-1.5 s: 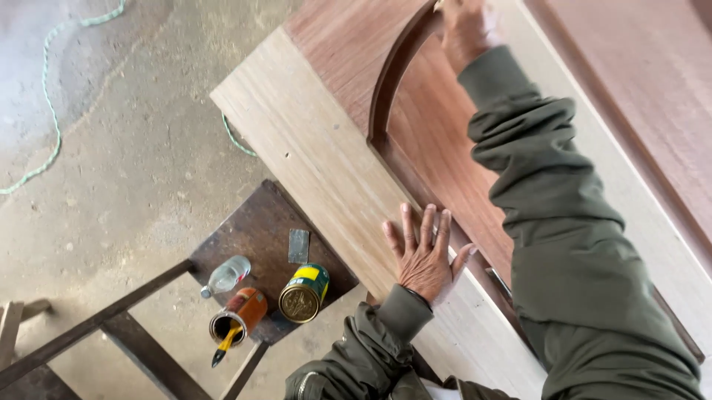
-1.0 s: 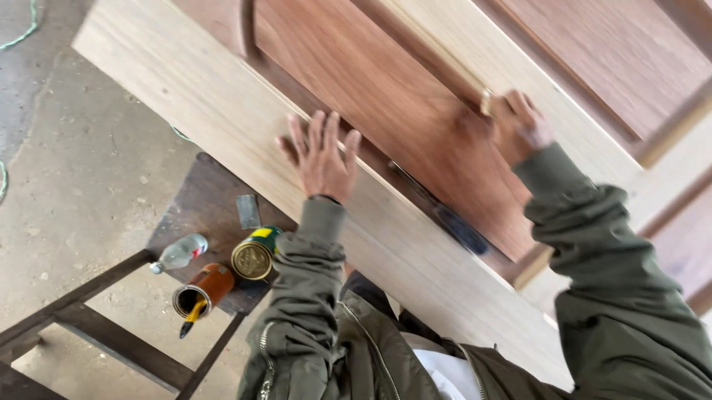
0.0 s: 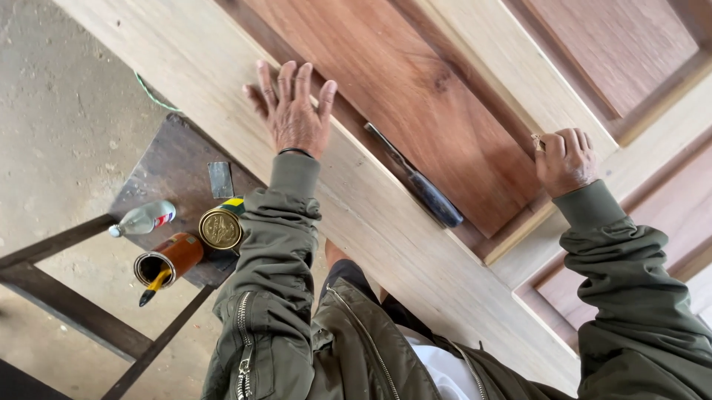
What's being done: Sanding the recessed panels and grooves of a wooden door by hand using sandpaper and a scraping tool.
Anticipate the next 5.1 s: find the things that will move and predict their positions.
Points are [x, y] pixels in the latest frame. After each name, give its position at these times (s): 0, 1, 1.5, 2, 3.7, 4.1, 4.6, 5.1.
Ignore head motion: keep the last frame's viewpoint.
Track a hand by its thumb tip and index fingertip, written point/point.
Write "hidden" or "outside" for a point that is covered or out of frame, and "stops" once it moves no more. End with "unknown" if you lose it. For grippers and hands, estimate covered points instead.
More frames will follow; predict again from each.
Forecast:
folded piece of sandpaper: [537, 142] [542, 139] [545, 137] [545, 152] [531, 148] outside [462, 75] [406, 11]
left hand: [330, 84]/[306, 64] [337, 90]/[308, 59] [332, 86]/[311, 64] [336, 88]/[320, 66] [334, 85]/[312, 63] [335, 87]/[308, 65] [330, 85]/[309, 64] [338, 88]/[313, 68]
right hand: [540, 135]/[545, 140] outside [545, 140]/[544, 128] [557, 156]/[554, 153] [542, 148]/[525, 137] outside [476, 88]/[463, 68] [413, 25]/[407, 6]

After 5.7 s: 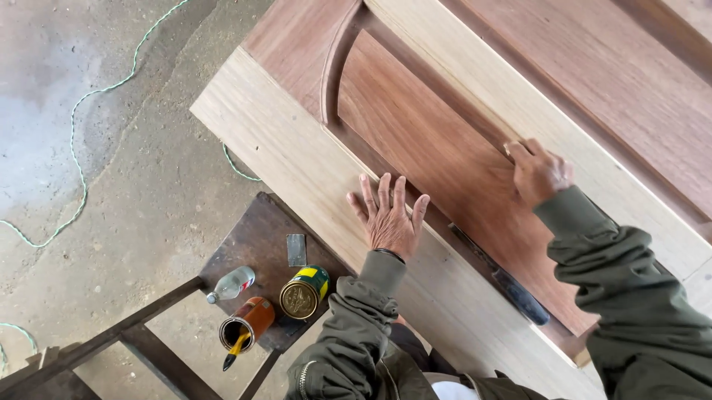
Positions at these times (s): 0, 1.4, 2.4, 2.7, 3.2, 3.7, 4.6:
folded piece of sandpaper: [511, 148] [608, 241] [498, 135] [565, 206] [399, 54] [527, 172] [592, 232]
right hand: [516, 159]/[502, 149] [636, 253]/[604, 237] [507, 161]/[495, 139] [587, 213]/[561, 199] [418, 66]/[405, 60] [540, 201]/[527, 173] [607, 250]/[592, 234]

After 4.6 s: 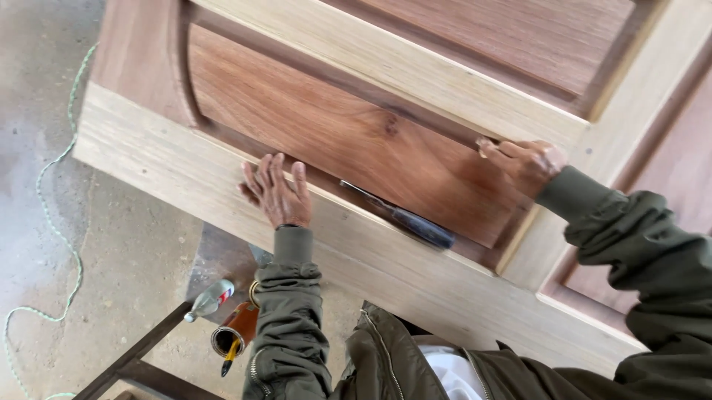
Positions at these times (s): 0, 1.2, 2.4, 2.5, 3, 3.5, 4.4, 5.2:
folded piece of sandpaper: [484, 147] [505, 149] [420, 105] [421, 104] [479, 130] [510, 145] [450, 129] [458, 123]
left hand: [300, 165]/[281, 155] [301, 167]/[287, 150] [412, 104]/[421, 100] [414, 100]/[418, 98] [477, 134]/[475, 130] [519, 134]/[517, 131] [437, 123]/[449, 121] [455, 119]/[456, 121]
right hand: [503, 159]/[483, 149] [516, 154]/[496, 146] [491, 291]/[514, 286] [492, 291]/[515, 285] stops

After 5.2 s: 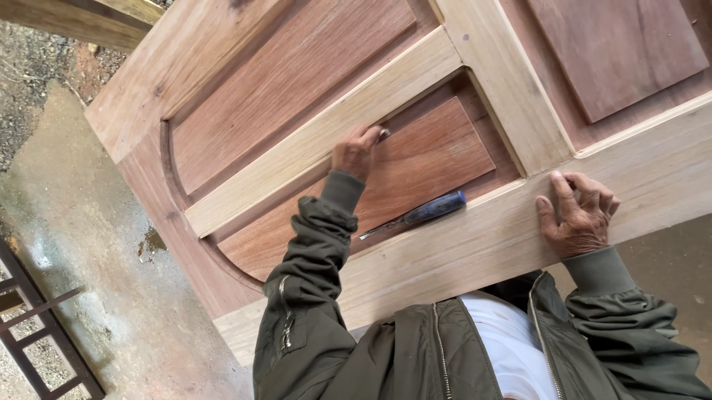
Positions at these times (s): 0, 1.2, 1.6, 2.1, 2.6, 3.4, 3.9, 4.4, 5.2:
folded piece of sandpaper: [383, 133] [371, 140] [398, 127] [425, 117] [400, 133] [398, 172] [449, 183] [494, 142] [469, 108]
blue-handled chisel: [413, 217] [413, 217] [413, 217] [413, 217] [413, 217] [417, 217] [522, 109] [579, 51] [559, 64]
left hand: [378, 135]/[380, 135] [371, 141]/[374, 139] [390, 128]/[400, 118] [410, 124]/[422, 109] [391, 140]/[398, 126] [396, 177]/[393, 166] [448, 189]/[436, 178] [498, 153]/[488, 140] [476, 116]/[471, 112]
right hand: [540, 197]/[554, 176] [539, 197]/[552, 177] [541, 198]/[554, 176] [546, 198]/[554, 175] [544, 194]/[551, 175] [444, 226]/[431, 201] [535, 130]/[560, 115] [598, 78]/[619, 59] [613, 85]/[637, 45]

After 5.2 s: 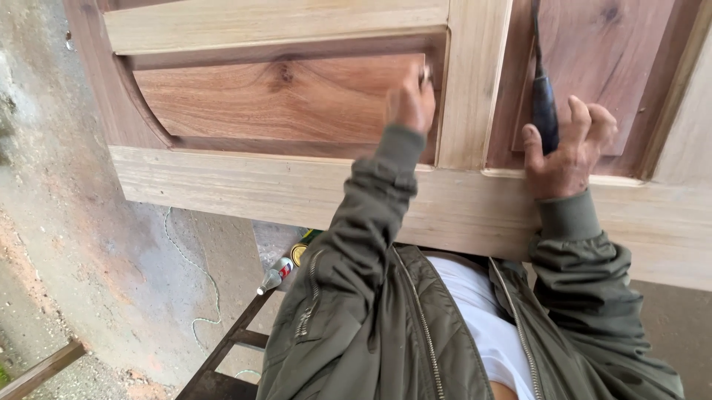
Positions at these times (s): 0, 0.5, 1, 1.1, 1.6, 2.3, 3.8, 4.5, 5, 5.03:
folded piece of sandpaper: [425, 73] [434, 136] [422, 150] [424, 149] [439, 123] [430, 127] [391, 146] [345, 151] [258, 143] [246, 141]
left hand: [427, 86]/[425, 79] [430, 165]/[429, 147] [421, 151]/[416, 126] [414, 154]/[413, 128] [305, 138]/[293, 121] [298, 140]/[284, 122] [277, 164]/[256, 149] [279, 179]/[254, 171] [276, 185]/[251, 176] [273, 185]/[249, 177]
right hand: [533, 127]/[569, 102] [418, 141]/[432, 133] [411, 149]/[414, 148] [417, 142]/[419, 146] [434, 128]/[444, 136] [433, 128]/[435, 140] [395, 141]/[396, 144] [345, 148]/[349, 148] [259, 140]/[261, 139] [250, 137]/[251, 138]

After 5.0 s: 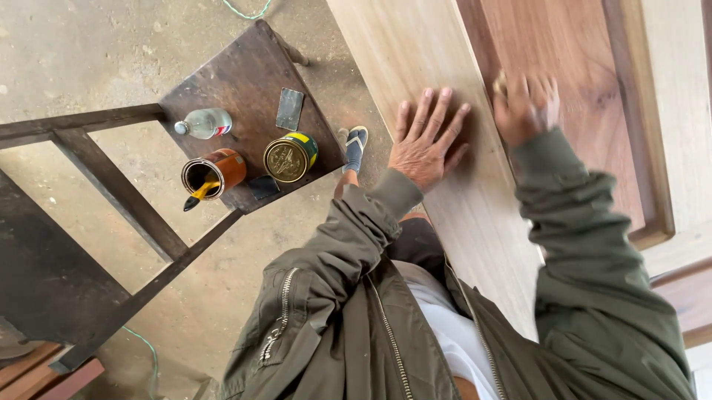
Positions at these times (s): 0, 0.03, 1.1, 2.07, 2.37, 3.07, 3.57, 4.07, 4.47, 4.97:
folded piece of sandpaper: [501, 83] [493, 62] [488, 19] [478, 22] [546, 223] [548, 229] [483, 21] [500, 73] outside [515, 143]
left hand: [467, 143]/[468, 104] [464, 139]/[466, 103] [412, 28]/outside [411, 37]/[391, 2] [400, 72]/[392, 55] [428, 131]/[410, 108] [407, 85]/[387, 50] [375, 4]/outside [368, 3]/outside [377, 16]/outside
right hand: [506, 85]/[511, 89] [502, 67]/[505, 72] [491, 10]/[492, 12] [480, 18]/[492, 33] [545, 218]/[553, 232] [553, 225]/[557, 237] [490, 19]/[496, 24] [505, 78]/[506, 75] outside [519, 138]/[526, 157]

